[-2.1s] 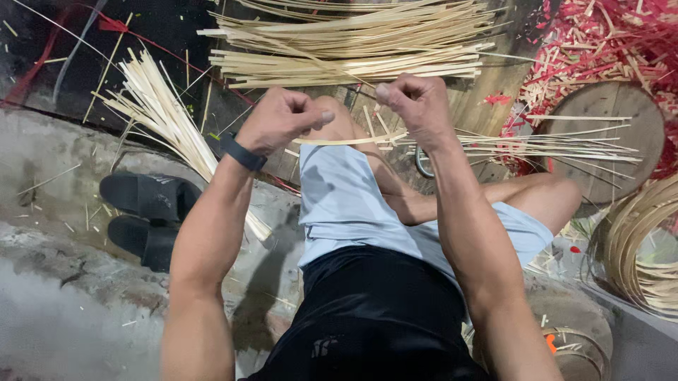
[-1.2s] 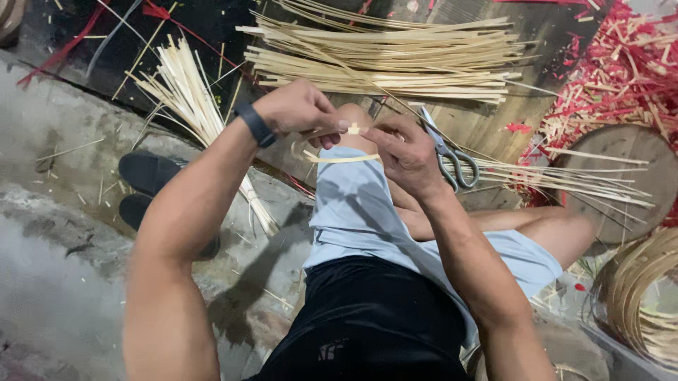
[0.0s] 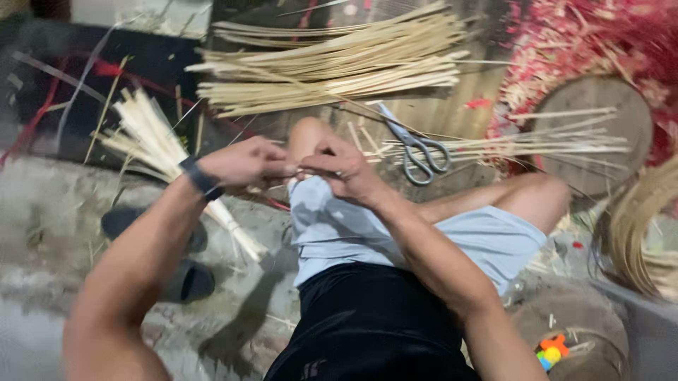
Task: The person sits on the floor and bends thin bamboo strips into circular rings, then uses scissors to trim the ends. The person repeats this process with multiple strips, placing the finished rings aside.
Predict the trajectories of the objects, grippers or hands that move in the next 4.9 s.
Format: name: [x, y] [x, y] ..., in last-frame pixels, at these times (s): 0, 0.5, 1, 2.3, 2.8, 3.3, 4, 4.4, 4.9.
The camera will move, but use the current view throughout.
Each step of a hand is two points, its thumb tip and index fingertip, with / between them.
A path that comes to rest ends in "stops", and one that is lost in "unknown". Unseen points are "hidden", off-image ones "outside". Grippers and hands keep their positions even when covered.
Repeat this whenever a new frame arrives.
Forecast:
flat bamboo strip bent into a ring: [297, 178] [319, 173] [339, 153] [373, 118] [367, 141] [410, 154] [397, 132] [444, 162] [391, 118]
thin bamboo binding strip: hidden hidden [503, 144] [403, 153] [396, 153] [399, 170] [387, 169] [398, 167] [388, 157]
left hand: [295, 168]/[294, 181] [285, 161]/[295, 169] [298, 151]/[308, 156] [350, 140]/[358, 147] [362, 166]/[366, 164] [379, 163]/[384, 170] [384, 171]/[387, 164] [399, 179]/[406, 186] [383, 158]/[388, 155]
right hand: [313, 171]/[303, 159] [332, 147]/[344, 146] [444, 170]/[442, 167] [397, 158]/[399, 157] [386, 158]/[393, 150] [413, 166]/[408, 170] [392, 178]/[393, 170] [401, 141]/[398, 148] [402, 164]/[399, 149]

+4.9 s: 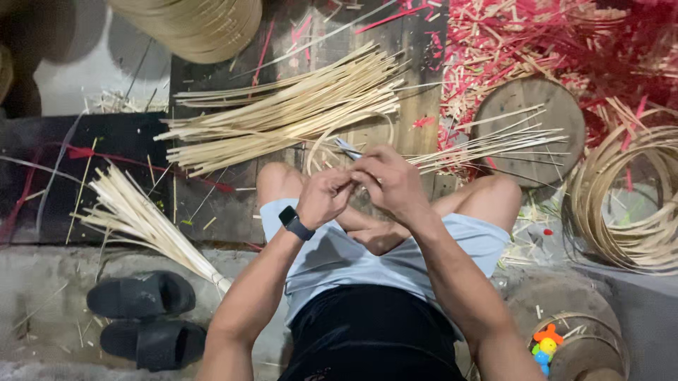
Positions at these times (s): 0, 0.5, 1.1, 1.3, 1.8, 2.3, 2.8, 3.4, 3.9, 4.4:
flat bamboo strip bent into a ring: [350, 143] [416, 175] [366, 135] [386, 148] [383, 212] [314, 189] [343, 215] [338, 178] [331, 170] [306, 160]
thin bamboo binding strip: [353, 178] [375, 189] [354, 169] [363, 168] [436, 236] [359, 156] [358, 190] [331, 204] [320, 194] [341, 199]
left hand: [351, 180]/[354, 177] [381, 202]/[389, 203] [346, 170]/[345, 152] [362, 165]/[359, 153] [343, 179]/[347, 178] [347, 169]/[350, 172] [347, 178]/[356, 185] [322, 184]/[322, 174] [308, 181]/[312, 171] [291, 165]/[288, 155]
right hand: [365, 181]/[360, 168] [359, 150]/[354, 157] [364, 175]/[362, 172] [358, 160]/[352, 159] [347, 177]/[350, 169] [361, 160]/[363, 156] [360, 191]/[360, 184] [335, 183]/[333, 195] [318, 187]/[324, 199] [372, 185]/[369, 197]

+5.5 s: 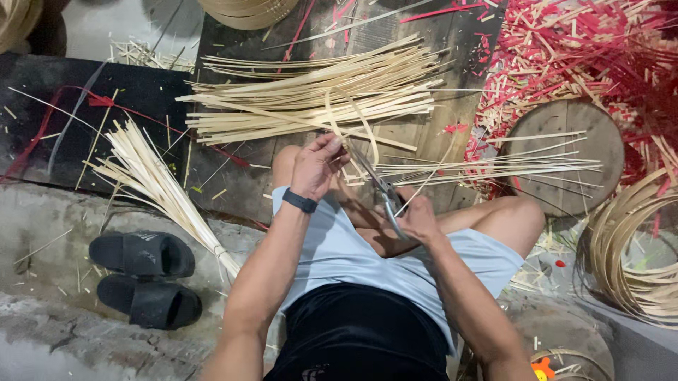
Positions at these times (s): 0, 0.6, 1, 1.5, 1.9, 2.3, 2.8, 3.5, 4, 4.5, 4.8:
flat bamboo strip bent into a ring: [351, 132] [350, 146] [319, 157] [374, 203] [387, 213] [382, 179] [380, 171] [379, 180] hidden hidden hidden
flat bamboo strip: [302, 120] [302, 120] [302, 120] [302, 120] [302, 120] [302, 120] [302, 120] [302, 120] [319, 128] [318, 125] [291, 132]
left hand: [333, 141]/[335, 138] [329, 140]/[330, 138] [294, 127]/[296, 132] [365, 153]/[372, 161] [378, 128]/[373, 168] [358, 135]/[354, 154] [347, 125]/[347, 146] [328, 139]/[337, 151] [346, 123]/[350, 128] [337, 121]/[333, 121] [313, 134]/[299, 127]
right hand: [379, 213]/[392, 200] [381, 209]/[397, 201] [407, 194]/[411, 179] [371, 171]/[371, 155] [374, 176]/[379, 173] [412, 141]/[407, 151] [432, 133]/[409, 149] [416, 151]/[414, 152] [444, 134]/[440, 138] [406, 171]/[404, 173] [424, 142]/[418, 148]

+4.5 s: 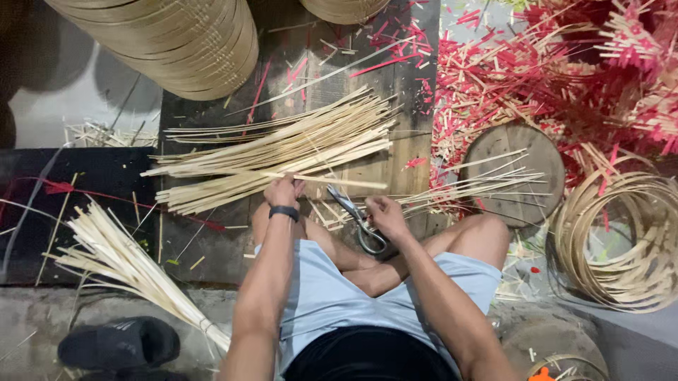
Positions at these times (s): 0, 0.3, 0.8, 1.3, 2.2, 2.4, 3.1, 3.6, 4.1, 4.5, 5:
flat bamboo strip: [270, 175] [242, 190] [270, 192] [272, 254] [250, 252] [250, 252] [247, 259] [255, 264] [248, 240] [272, 187] [299, 186]
thin bamboo binding strip: [355, 201] [358, 212] [371, 183] [361, 197] [299, 235] [280, 216] [270, 216] [273, 213] [299, 272] [308, 217] [309, 201]
left hand: [290, 165]/[286, 165] [266, 184]/[252, 180] [117, 212]/[121, 199] [155, 217]/[181, 221] [232, 216]/[243, 223] [253, 221]/[257, 228] [275, 221]/[274, 228] [282, 235]/[281, 247] [232, 219]/[239, 230] [264, 207]/[276, 208] [297, 209]/[308, 208]
right hand: [364, 201]/[363, 203] [375, 172]/[371, 179] [417, 168]/[416, 155] [381, 167]/[374, 171] [295, 218]/[284, 210] [294, 227]/[272, 224] [288, 230]/[273, 228] [285, 240]/[279, 232] [309, 278]/[295, 272] [335, 220]/[334, 213] [334, 216]/[335, 213]

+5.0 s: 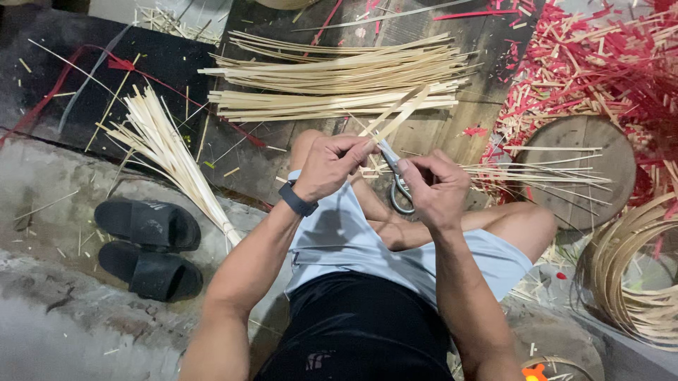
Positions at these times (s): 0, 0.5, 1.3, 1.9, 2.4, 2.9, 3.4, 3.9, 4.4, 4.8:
flat bamboo strip: [394, 114] [391, 136] [464, 132] [414, 113] [439, 135] [412, 127] [464, 176] [414, 123] [445, 140] [462, 135]
thin bamboo binding strip: [381, 143] [414, 161] [477, 188] [433, 170] [425, 172] [418, 164] [425, 176] [404, 170] [419, 159] [406, 169]
left hand: [368, 147]/[377, 150] [388, 166]/[393, 160] [443, 203]/[446, 190] [417, 171]/[422, 166] [412, 164]/[419, 171] [403, 170]/[410, 162] [418, 191]/[423, 198] [399, 169]/[408, 166] [415, 153]/[416, 139] [395, 155]/[402, 146]
right hand: [403, 165]/[405, 163] [412, 153]/[421, 144] [471, 153]/[458, 157] [438, 170]/[439, 164] [446, 158]/[435, 162] [418, 170]/[424, 157] [425, 150]/[418, 155] [415, 182]/[412, 173] [425, 153]/[417, 148] [410, 152]/[406, 148]

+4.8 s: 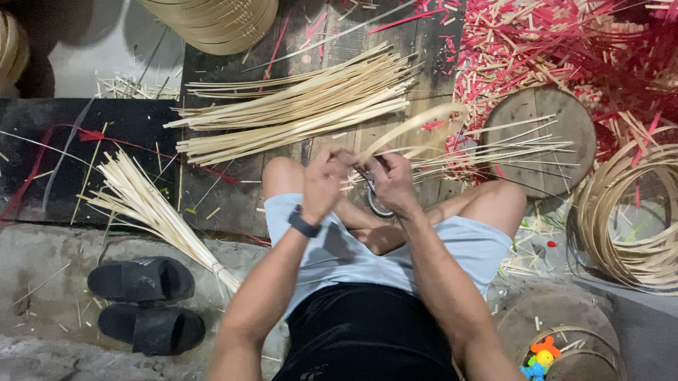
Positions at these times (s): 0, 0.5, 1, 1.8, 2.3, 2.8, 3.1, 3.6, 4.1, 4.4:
flat bamboo strip: [408, 132] [326, 178] [355, 186] [329, 139] [320, 166] [314, 160] [290, 112] [335, 79] [328, 134] [333, 136]
thin bamboo binding strip: [366, 175] [370, 168] [392, 166] [355, 163] [326, 227] [335, 221] [426, 206] [343, 233] [341, 95] [348, 66]
left hand: [352, 164]/[356, 155] [355, 157]/[358, 157] [365, 162]/[370, 161] [310, 142]/[305, 141] [298, 176]/[298, 165] [300, 166]/[298, 157] [309, 170]/[316, 165] [349, 155]/[351, 150] [311, 131]/[314, 123] [305, 138]/[311, 130]
right hand: [366, 158]/[362, 155] [391, 174]/[385, 172] [381, 157]/[382, 152] [392, 139]/[382, 144] [312, 199]/[321, 210] [332, 232]/[348, 241] [394, 179]/[394, 204] [352, 222]/[352, 230] [389, 180]/[396, 176] [382, 206]/[385, 195]

